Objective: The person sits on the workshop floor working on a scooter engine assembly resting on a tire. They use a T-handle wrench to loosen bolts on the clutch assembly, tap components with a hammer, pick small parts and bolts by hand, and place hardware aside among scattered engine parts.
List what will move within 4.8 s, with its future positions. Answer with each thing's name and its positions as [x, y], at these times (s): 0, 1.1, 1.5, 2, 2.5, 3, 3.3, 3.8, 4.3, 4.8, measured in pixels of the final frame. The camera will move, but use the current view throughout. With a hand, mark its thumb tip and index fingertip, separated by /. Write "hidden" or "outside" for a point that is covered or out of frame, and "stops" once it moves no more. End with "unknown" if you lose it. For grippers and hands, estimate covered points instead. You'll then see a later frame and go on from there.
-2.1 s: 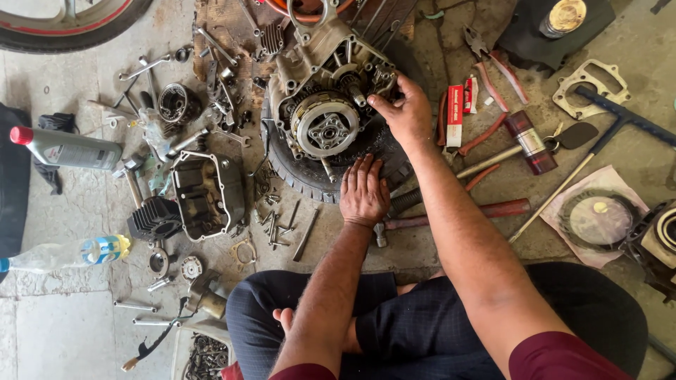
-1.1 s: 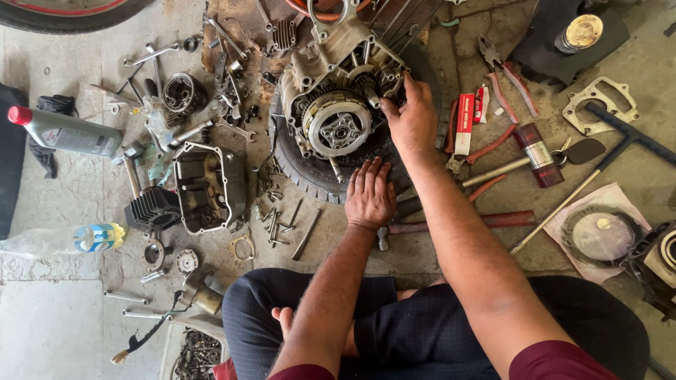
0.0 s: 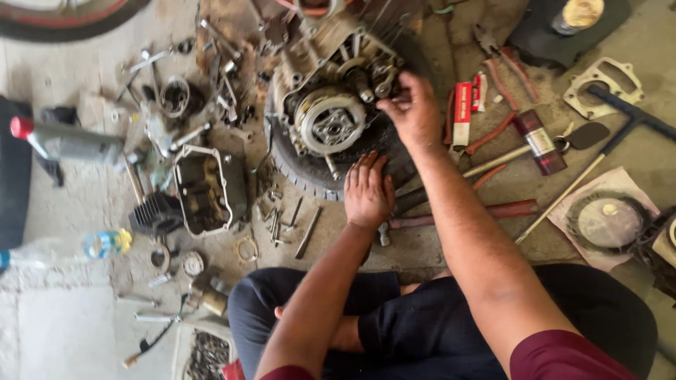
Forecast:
ball-peen hammer with red handle: [459, 216] [459, 216] [459, 216] [459, 216] [459, 216] [459, 216] [459, 216] [459, 216] [449, 211] [501, 187]
engine crankcase with clutch assembly: [331, 84] [337, 69] [335, 73] [337, 70] [338, 69] [336, 70] [335, 69] [335, 79] [324, 77] [323, 76]
left hand: [389, 179]/[384, 158] [380, 83]/[361, 68] [374, 79]/[361, 68] [370, 78]/[361, 69] [368, 79]/[363, 70] [373, 90]/[362, 67] [371, 91]/[359, 64] [369, 90]/[363, 52] [364, 79]/[358, 33] [352, 69]/[352, 41]
right hand: [378, 100]/[402, 71] [378, 101]/[395, 83] [379, 102]/[395, 83] [396, 88]/[393, 83] [392, 89]/[394, 83] [391, 90]/[398, 87] [390, 90]/[397, 90] [429, 124]/[440, 134] [429, 211]/[429, 199] [462, 196]/[460, 186]

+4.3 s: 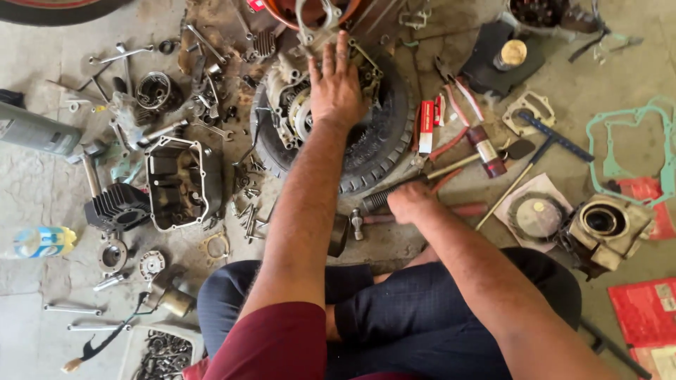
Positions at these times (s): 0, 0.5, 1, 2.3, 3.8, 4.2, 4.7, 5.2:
ball-peen hammer with red handle: [420, 215] [469, 186] [424, 121] [430, 131] [423, 141] [431, 118] [430, 121] [440, 134]
left hand: [355, 93]/[353, 55] [345, 84]/[346, 63] [342, 85]/[348, 67] [345, 87]/[346, 73] [350, 86]/[356, 75] [346, 90]/[358, 71] [345, 83]/[355, 73] [347, 83]/[356, 71]
right hand: [403, 218]/[403, 208] [433, 197]/[431, 190] [410, 121]/[418, 110] [412, 130]/[422, 129] [398, 142]/[409, 138] [412, 116]/[416, 117] [410, 117]/[415, 118] [418, 131]/[428, 130]

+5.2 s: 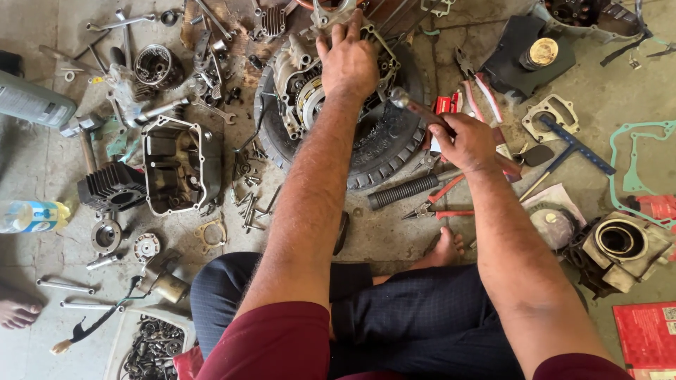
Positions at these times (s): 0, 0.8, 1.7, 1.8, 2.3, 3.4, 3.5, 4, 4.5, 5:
ball-peen hammer with red handle: [452, 131] [449, 131] [430, 132] [428, 134] [436, 110] [508, 165] [505, 170] [534, 181] [482, 194] [482, 194]
engine crankcase with clutch assembly: [332, 75] [330, 77] [331, 75] [329, 74] [330, 73] [340, 86] stops
long dark bolt: hidden hidden hidden hidden hidden hidden hidden [191, 190] [188, 183] [171, 184]
left hand: [359, 65]/[370, 54] [356, 68]/[366, 55] [362, 73]/[366, 54] [361, 72]/[367, 54] [354, 65]/[363, 53] [291, 134]/[285, 119] [260, 175]/[255, 164] [189, 206]/[191, 200] [197, 191]/[200, 185] [169, 203]/[173, 194]
right hand: [430, 125]/[439, 126] [429, 126]/[439, 126] [407, 132]/[417, 124] [407, 133]/[417, 125] [420, 108]/[423, 105] [502, 152]/[504, 168] [501, 158]/[502, 175] [524, 168]/[535, 172] [383, 219]/[393, 212] [281, 209]/[281, 203]

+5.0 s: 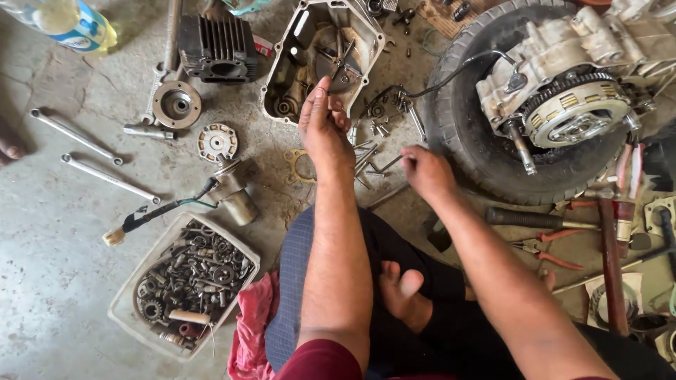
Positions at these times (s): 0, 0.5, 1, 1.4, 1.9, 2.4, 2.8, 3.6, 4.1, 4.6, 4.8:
long dark bolt: [337, 68] [336, 61] [354, 55] [408, 94] [394, 91] [348, 76] [340, 68] [322, 78] [324, 76] [335, 72] [338, 69]
long silver bolt: hidden [378, 131] [450, 169] [666, 126] [636, 101] [624, 167] [430, 151] hidden hidden hidden hidden
left hand: [321, 92]/[325, 81] [320, 89]/[326, 79] [336, 84]/[344, 75] [401, 110]/[398, 97] [397, 110]/[395, 98] [342, 96]/[344, 92] [336, 91]/[339, 84] [328, 96]/[333, 89] stops
right hand: [402, 160]/[403, 153] [381, 140]/[384, 131] [464, 179]/[469, 172] [673, 135]/outside [639, 106]/[644, 102] [603, 171]/[610, 165] [427, 165]/[425, 155] [390, 90]/[393, 92] [372, 113]/[381, 120] [376, 117]/[375, 115] [384, 110]/[381, 102]

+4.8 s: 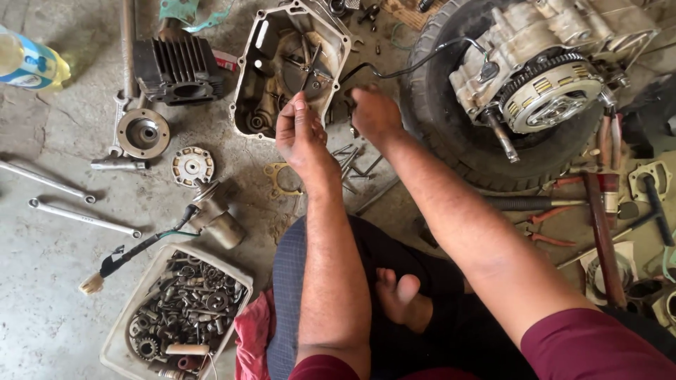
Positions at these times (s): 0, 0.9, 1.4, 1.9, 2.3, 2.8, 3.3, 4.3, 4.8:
blue T-handle socket wrench: [618, 236] [618, 236] [618, 236] [618, 236] [618, 236] [618, 236] [618, 236] [600, 240] [643, 227]
long dark bolt: [309, 74] [331, 79] [358, 89] [359, 88] [356, 88] [356, 86] [356, 89] [371, 86] [368, 93]
silver bolt: [353, 127] [452, 192] [548, 117] [550, 116] [562, 158] [563, 119] [560, 120] hidden hidden
left hand: [299, 103]/[302, 96] [332, 100]/[331, 96] [340, 101]/[338, 97] [342, 103]/[340, 97] [342, 103]/[340, 97] [343, 105]/[341, 98] [342, 106]/[340, 99] [354, 102]/[353, 95] [358, 115]/[357, 104]
right hand: [359, 108]/[355, 99] [464, 195]/[463, 189] [552, 123]/[557, 119] [543, 114]/[550, 108] [568, 151]/[564, 146] [569, 125]/[576, 120] [560, 119]/[563, 124] [629, 231]/[622, 239] [617, 206]/[633, 217]

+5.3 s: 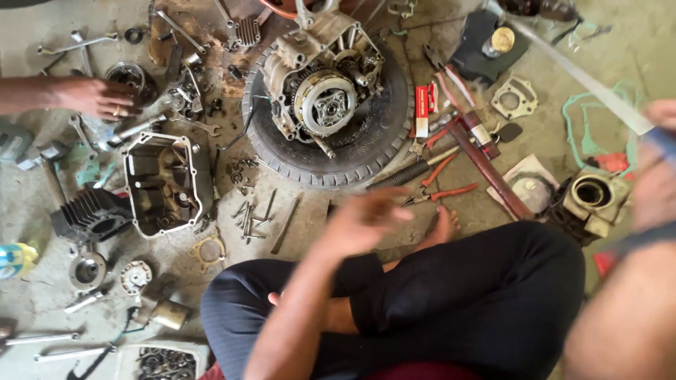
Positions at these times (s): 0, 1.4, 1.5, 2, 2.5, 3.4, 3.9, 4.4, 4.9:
blue T-handle socket wrench: [602, 93] [415, 179] [419, 181] [441, 188] [443, 175] [426, 186] [431, 181] [434, 184] [445, 183]
left hand: [400, 225]/[408, 194] [430, 160]/[431, 136] [444, 172]/[438, 147] [484, 188]/[491, 184] [463, 181]/[475, 177] [453, 179]/[461, 171] [453, 175]/[462, 169] [449, 175]/[456, 167] [439, 171]/[451, 158]
right hand: [674, 153]/[674, 143] [494, 247]/[473, 200] [489, 234]/[479, 203] [557, 225]/[504, 262] [563, 238]/[540, 271] [507, 246]/[519, 236] [574, 233]/[550, 258] [512, 242]/[527, 223] [533, 227]/[508, 238]

